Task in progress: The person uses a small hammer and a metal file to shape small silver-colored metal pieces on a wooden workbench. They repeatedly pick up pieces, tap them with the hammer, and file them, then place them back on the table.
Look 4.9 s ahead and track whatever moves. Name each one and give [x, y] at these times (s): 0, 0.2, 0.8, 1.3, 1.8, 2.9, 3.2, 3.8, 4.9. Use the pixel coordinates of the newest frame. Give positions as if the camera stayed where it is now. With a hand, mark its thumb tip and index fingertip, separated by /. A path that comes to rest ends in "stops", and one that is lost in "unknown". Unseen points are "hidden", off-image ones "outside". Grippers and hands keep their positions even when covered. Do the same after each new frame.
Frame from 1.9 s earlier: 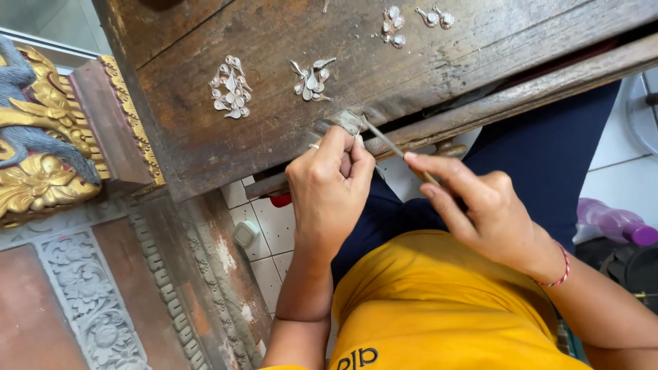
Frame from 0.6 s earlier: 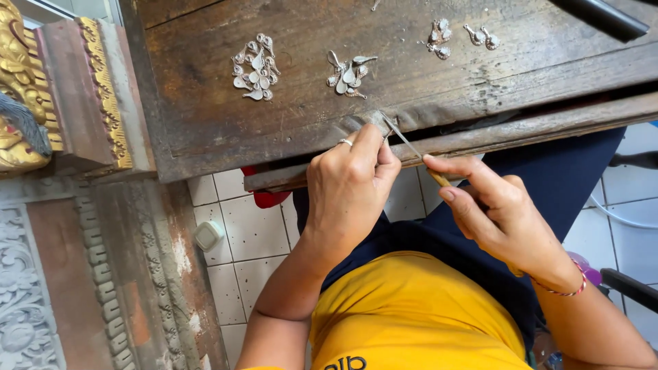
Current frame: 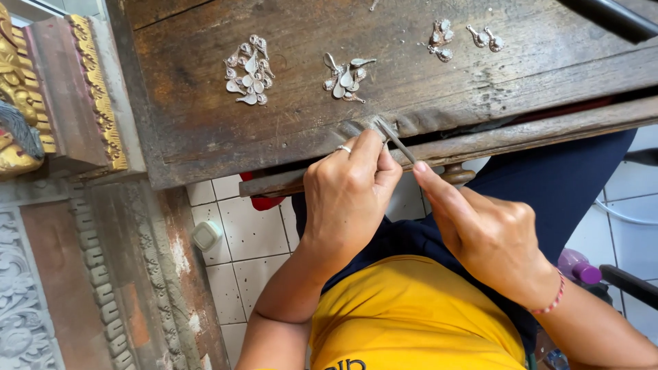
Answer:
metal file with wooden handle: [422, 171] [410, 146] [450, 149] [440, 137] [425, 159] [466, 133] [429, 147] [422, 162] [407, 168]
small silver teardrop piece: [385, 142] [384, 140] [390, 147] [401, 166] [379, 142] [383, 151] [392, 172] [377, 150] [380, 144]
left hand: [370, 148]/[369, 165] [372, 148]/[369, 165] [388, 158]/[377, 174] [398, 175]/[386, 191] [379, 151]/[377, 166] [381, 159]/[373, 183] [392, 178]/[384, 198] [377, 157]/[374, 168] [373, 145]/[382, 170]
right hand: [437, 194]/[421, 169] [426, 175]/[411, 143] [446, 176]/[456, 125] [415, 162]/[419, 164] [422, 185]/[431, 146] [453, 155]/[474, 106] [414, 165]/[410, 161] [412, 183]/[428, 146] [413, 176]/[396, 150]

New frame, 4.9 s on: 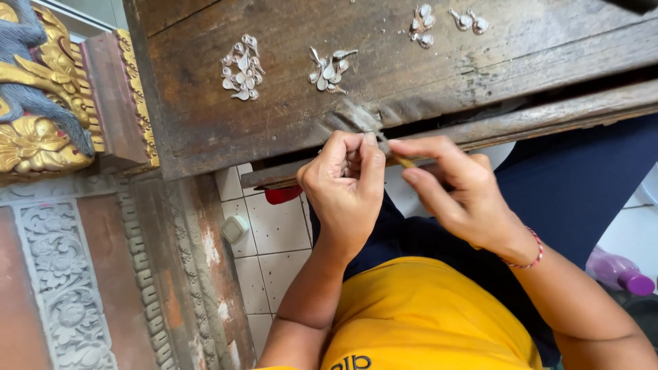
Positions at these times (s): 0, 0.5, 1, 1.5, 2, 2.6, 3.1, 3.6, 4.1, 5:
metal file with wooden handle: [399, 158] [390, 146] [411, 167] [399, 131] [426, 135] [407, 171] [418, 189] [419, 161] [402, 153] [400, 133]
small silver teardrop piece: [368, 135] [368, 135] [369, 134] [377, 156] [372, 134] [370, 135] [367, 134] [367, 133] [367, 134] [372, 157]
left hand: [361, 136]/[370, 160] [369, 138]/[364, 165] [368, 146]/[368, 162] [375, 164]/[373, 176] [374, 145]/[371, 155] [367, 137]/[375, 158] [364, 137]/[374, 160] [367, 141]/[368, 158] [363, 146]/[365, 161] [368, 166]/[365, 176]
right hand: [406, 167]/[387, 141] [404, 174]/[387, 144] [419, 193]/[403, 161] [388, 157]/[385, 156] [416, 161]/[431, 112] [409, 183]/[396, 153] [431, 203]/[413, 178] [431, 177]/[415, 151] [415, 174]/[397, 143] [384, 154]/[385, 154]

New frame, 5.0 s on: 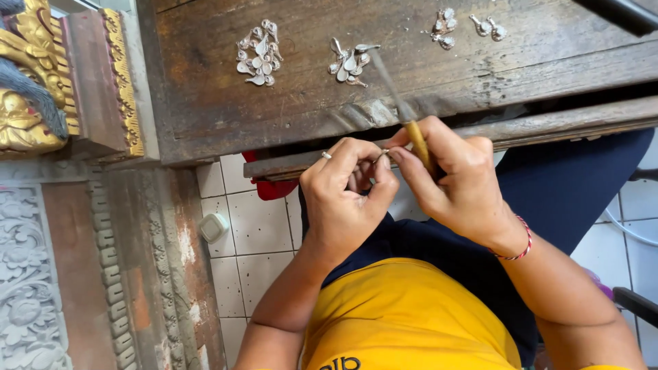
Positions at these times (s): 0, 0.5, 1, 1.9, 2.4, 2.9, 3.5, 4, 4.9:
metal file with wooden handle: [413, 131] [427, 136] [416, 175] [413, 156] [407, 143] [432, 132] [426, 170] [414, 185] [395, 144]
small silver teardrop piece: [386, 151] [383, 133] [383, 130] [381, 128] [383, 131] [398, 149] [381, 132] [376, 129] [374, 127]
left hand: [383, 159]/[379, 169] [380, 142]/[384, 145] [380, 135]/[383, 140] [379, 133]/[381, 149] [378, 138]/[373, 158] [394, 156]/[398, 161] [378, 136]/[382, 159] [375, 134]/[387, 153] [379, 130]/[371, 159]
right hand: [397, 150]/[397, 150] [414, 159]/[436, 117] [425, 188]/[417, 161] [412, 166]/[398, 144] [410, 165]/[399, 133] [410, 149]/[406, 151] [431, 183]/[424, 155] [424, 195]/[410, 173] [398, 164]/[385, 133]

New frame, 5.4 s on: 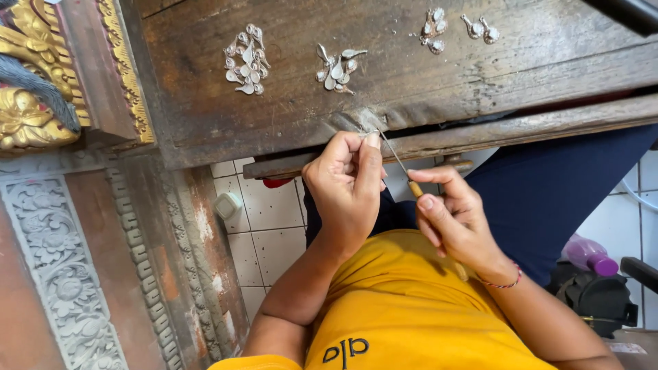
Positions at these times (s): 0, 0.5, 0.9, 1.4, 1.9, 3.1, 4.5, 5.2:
metal file with wooden handle: [414, 188] [414, 184] [426, 150] [405, 164] [400, 167] [439, 152] [444, 172] [425, 155]
small silver teardrop piece: [371, 135] [371, 134] [373, 134] [373, 137] [370, 141] [392, 157] [401, 175] [371, 144]
left hand: [370, 136]/[378, 163] [366, 140]/[370, 168] [368, 144]/[361, 168] [370, 144]/[367, 163] [366, 144]/[369, 161] [384, 164]/[393, 174] [407, 184]/[400, 165] [375, 149]/[373, 156]
right hand: [426, 199]/[411, 175] [419, 197]/[407, 176] [430, 166]/[418, 140] [414, 182]/[397, 153] [407, 187]/[391, 154] [405, 162]/[403, 156] [412, 179]/[408, 170] [406, 176]/[425, 127]

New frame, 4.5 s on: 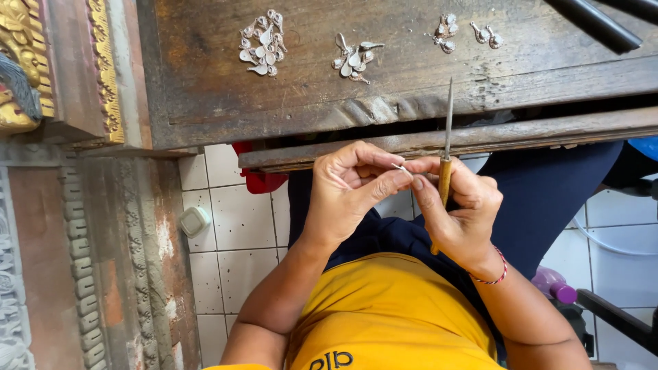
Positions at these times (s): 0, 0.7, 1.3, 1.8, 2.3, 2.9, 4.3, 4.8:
metal file with wooden handle: [445, 166] [428, 150] [421, 185] [420, 183] [415, 178] [421, 167] [413, 171] [394, 165]
small silver teardrop piece: [403, 170] [380, 132] [381, 124] [381, 126] [381, 125] [380, 126] [380, 127] [379, 131]
left hand: [410, 177]/[402, 160] [383, 137]/[381, 145] [379, 134]/[379, 136] [376, 136]/[378, 144] [375, 132]/[378, 144] [381, 130]/[379, 135] [381, 132]/[380, 130] [378, 133]/[380, 138]
right hand: [414, 173]/[410, 165] [408, 170]/[430, 122] [426, 208]/[420, 172] [427, 210]/[415, 174] [421, 208]/[412, 174] [426, 190]/[425, 155] [420, 196]/[415, 160] [402, 183]/[396, 154]

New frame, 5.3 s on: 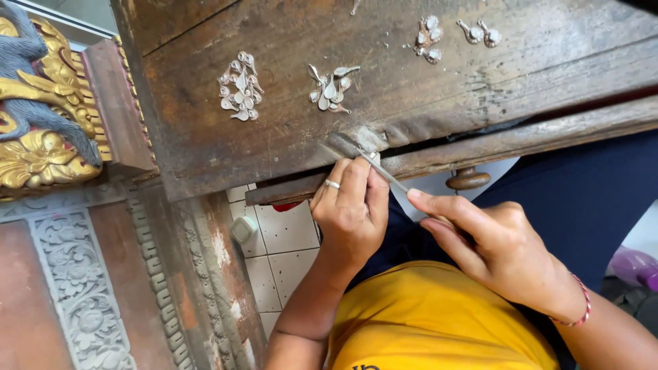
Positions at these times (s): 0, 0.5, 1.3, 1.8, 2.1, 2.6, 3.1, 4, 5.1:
metal file with wooden handle: [419, 202] [397, 184] [420, 165] [455, 171] [456, 176] [450, 177] [435, 185] [435, 187] [470, 146]
small silver teardrop piece: [370, 156] [370, 160] [368, 159] [403, 181] [406, 181] [399, 176] [374, 157] [370, 155] [387, 178]
left hand: [365, 166]/[372, 167] [371, 165]/[370, 161] [367, 169]/[373, 172] [395, 188]/[391, 180] [401, 195]/[403, 180] [398, 188]/[396, 179] [374, 164]/[373, 164] [369, 159]/[375, 182] [387, 188]/[388, 194]
right hand: [430, 229]/[418, 198] [411, 205]/[395, 176] [416, 188]/[420, 139] [417, 181]/[416, 177] [411, 184]/[416, 180] [416, 188]/[410, 177] [442, 206]/[432, 177] [454, 204]/[428, 184] [436, 170]/[435, 145]

